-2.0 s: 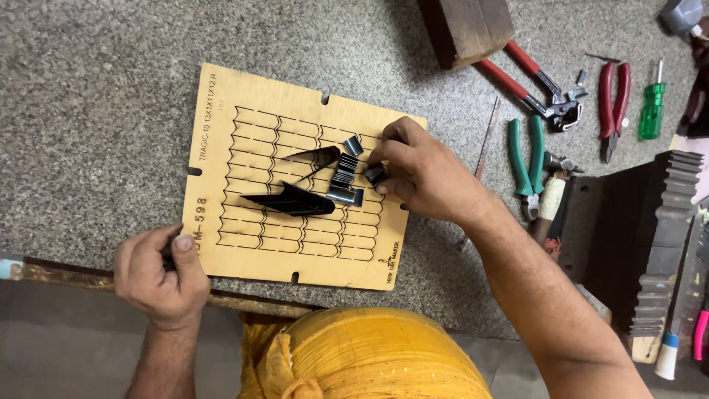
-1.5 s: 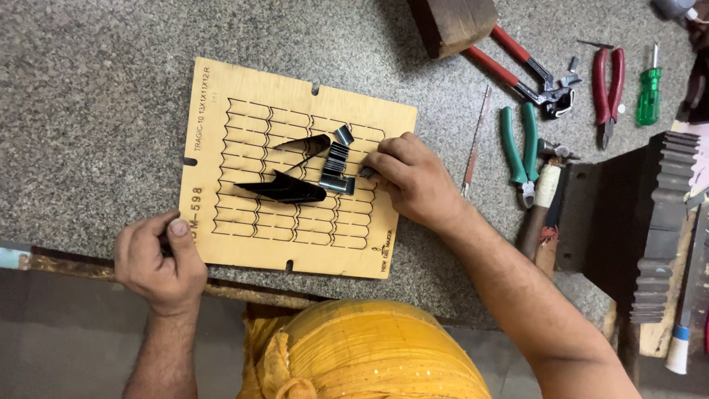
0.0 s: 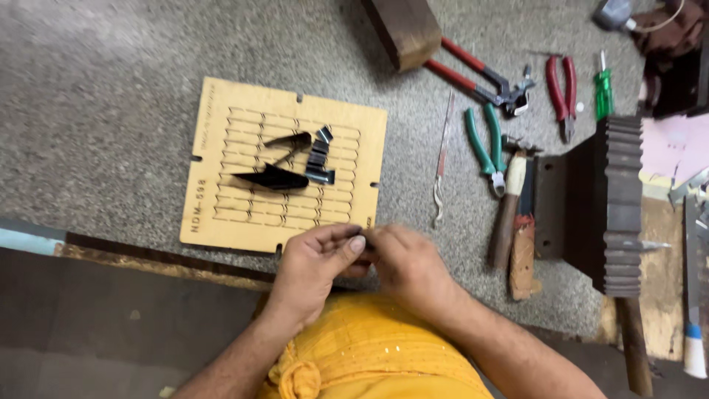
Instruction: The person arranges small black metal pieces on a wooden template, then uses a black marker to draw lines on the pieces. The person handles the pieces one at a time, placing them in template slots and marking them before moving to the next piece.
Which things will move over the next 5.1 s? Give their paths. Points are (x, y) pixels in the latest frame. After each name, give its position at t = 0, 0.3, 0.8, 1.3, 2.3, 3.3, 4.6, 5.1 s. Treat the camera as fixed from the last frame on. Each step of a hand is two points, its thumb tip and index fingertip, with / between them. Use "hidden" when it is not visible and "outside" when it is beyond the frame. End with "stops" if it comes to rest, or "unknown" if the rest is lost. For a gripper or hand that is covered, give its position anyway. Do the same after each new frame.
stack of curved black metal pieces: (366, 244) (342, 272) (296, 288) (110, 146) (40, 97) (31, 87) (26, 90) (18, 88)
left hand: (354, 240)/(361, 229) (330, 264)/(346, 257) (292, 274)/(309, 263) (108, 147)/(110, 132) (37, 98)/(32, 82) (38, 94)/(18, 82) (16, 120)/outside (20, 121)/outside
right hand: (372, 251)/(366, 233) (345, 294)/(338, 260) (298, 296)/(294, 277) (300, 237)/(304, 219) (360, 239)/(366, 232) (356, 238)/(360, 233) (364, 238)/(368, 231) (366, 236)/(370, 229)

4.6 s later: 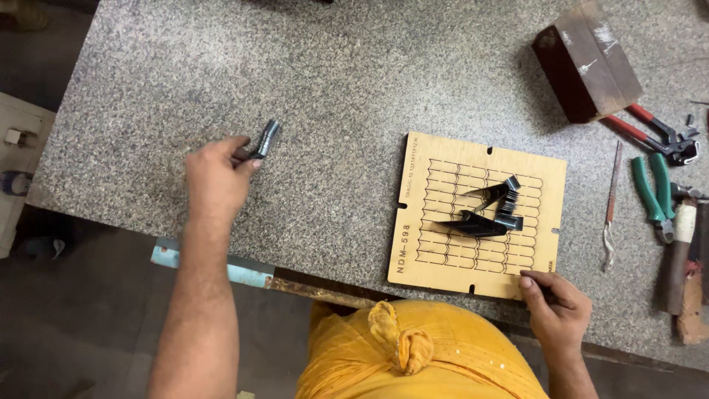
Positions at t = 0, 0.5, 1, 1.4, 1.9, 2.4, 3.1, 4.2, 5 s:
stack of curved black metal pieces: (267, 139) (270, 138) (272, 142) (261, 142) (266, 153) (266, 154) (268, 148) stops
left hand: (256, 162)/(246, 138) (263, 163)/(255, 125) (273, 170)/(260, 138) (263, 172)/(244, 141) (263, 170)/(246, 151) (266, 171)/(247, 149) (267, 170)/(246, 146) (271, 164)/(254, 143) (271, 160)/(254, 144)
right hand: (525, 280)/(528, 274) (526, 278)/(528, 272) (504, 273)/(506, 263) (289, 146)/(281, 124) (259, 138)/(261, 130) (257, 140)/(262, 129) (268, 127)/(261, 122) (265, 143)/(265, 126) (265, 147)/(267, 128)

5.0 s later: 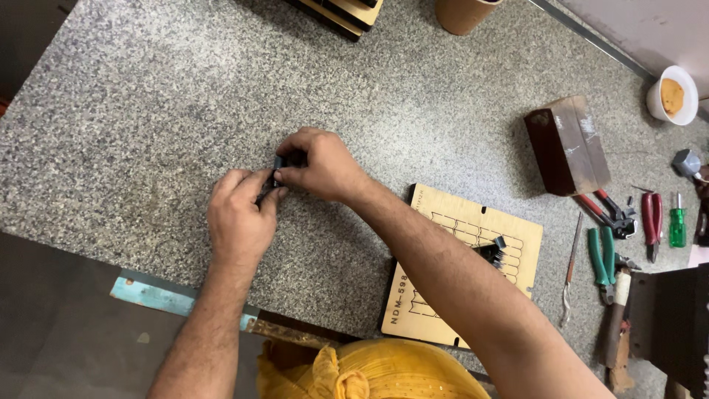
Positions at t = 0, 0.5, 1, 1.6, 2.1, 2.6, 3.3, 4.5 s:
stack of curved black metal pieces: (494, 256) (494, 256) (494, 256) (494, 256) (494, 256) (494, 256) (492, 270) (533, 292)
left hand: (284, 191)/(267, 171) (279, 198)/(264, 173) (278, 196)/(260, 169) (290, 183)/(282, 166) (466, 294)/(468, 274) (487, 302)/(485, 284) (473, 290)/(470, 273) (544, 297)/(532, 276)
right hand: (279, 177)/(282, 154) (276, 164)/(283, 141) (323, 127)/(325, 134) (544, 301)/(544, 293) (536, 290)/(540, 277) (512, 257)/(511, 253) (505, 290)/(504, 257) (544, 302)/(550, 285)

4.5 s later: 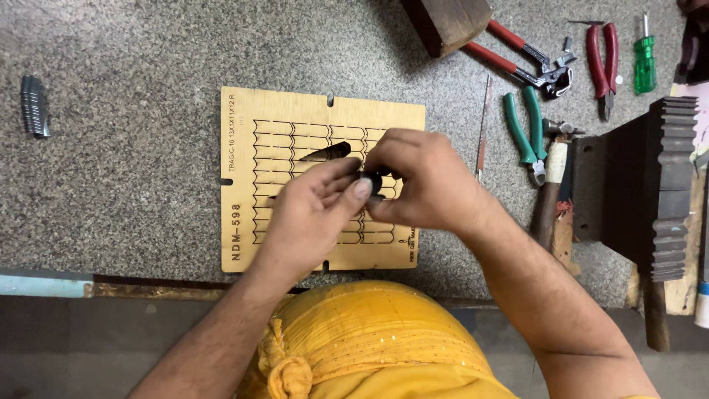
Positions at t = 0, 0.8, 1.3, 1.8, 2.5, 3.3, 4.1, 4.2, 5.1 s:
stack of curved black metal pieces: (370, 183) (369, 199) (360, 199) (325, 198) (334, 213) (334, 230) (312, 237) (304, 237) (148, 238)
single small curved metal piece: (377, 182) (377, 182) (377, 182) (387, 182) (372, 234) (354, 237) (332, 230) (328, 230) hidden
left hand: (363, 187)/(362, 163) (354, 187)/(369, 190) (348, 190)/(363, 189) (310, 190)/(328, 188) (314, 203)/(334, 192) (318, 225)/(333, 208) (296, 242)/(306, 222) (290, 245)/(299, 225) (147, 218)/(153, 206)
right hand: (367, 193)/(366, 170) (377, 217)/(391, 194) (396, 199)/(407, 178) (381, 185)/(387, 173) (382, 240)/(382, 229) (361, 245)/(361, 233) (326, 259)/(324, 241) (317, 255)/(314, 242) (133, 272)/(96, 230)

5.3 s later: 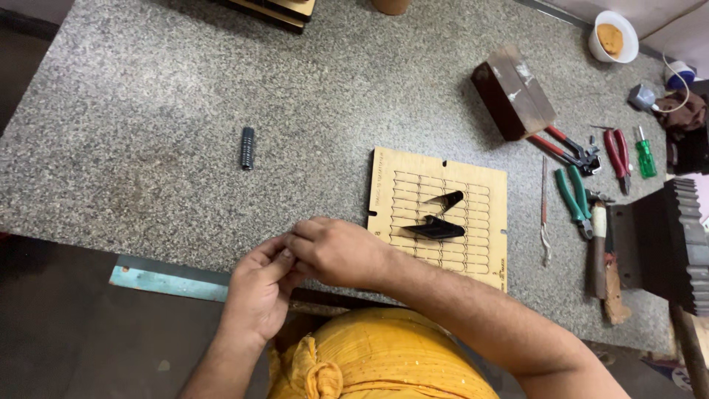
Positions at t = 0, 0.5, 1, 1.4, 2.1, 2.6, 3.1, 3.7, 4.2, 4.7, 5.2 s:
stack of curved black metal pieces: hidden hidden hidden hidden hidden hidden hidden (233, 225) (201, 147) (204, 151) (192, 166)
left hand: (288, 250)/(296, 240) (266, 250)/(273, 246) (257, 247)/(261, 240) (243, 247)/(252, 238) (245, 242)/(253, 230) (252, 240)/(257, 229) (250, 236)/(258, 226) (223, 230)/(235, 220) (171, 232)/(168, 232) (173, 229)/(167, 229) (186, 198)/(166, 191)
right hand: (297, 270)/(290, 247) (274, 285)/(259, 245) (256, 282)/(251, 240) (251, 266)/(253, 243) (248, 255)/(254, 238) (247, 260)/(247, 234) (247, 259)/(251, 234) (225, 255)/(234, 224) (204, 157)/(197, 136) (203, 150)/(193, 144) (187, 169)/(174, 157)

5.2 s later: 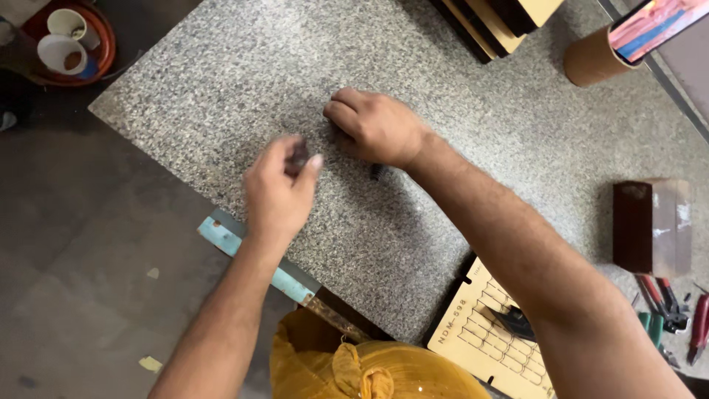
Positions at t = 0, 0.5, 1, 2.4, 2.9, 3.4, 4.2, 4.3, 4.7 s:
stack of curved black metal pieces: (336, 130) (321, 125) (322, 126) (314, 134) (314, 132) (320, 132) stops
left hand: (317, 159)/(302, 141) (331, 135)/(318, 101) (327, 139)/(321, 110) (321, 134)/(320, 119) (323, 134)/(319, 119) (321, 142)/(307, 96) stops
right hand: (328, 128)/(328, 112) (333, 139)/(330, 122) (345, 140)/(341, 130) (335, 135)/(324, 128) (324, 131)/(321, 119) (326, 133)/(319, 123) stops

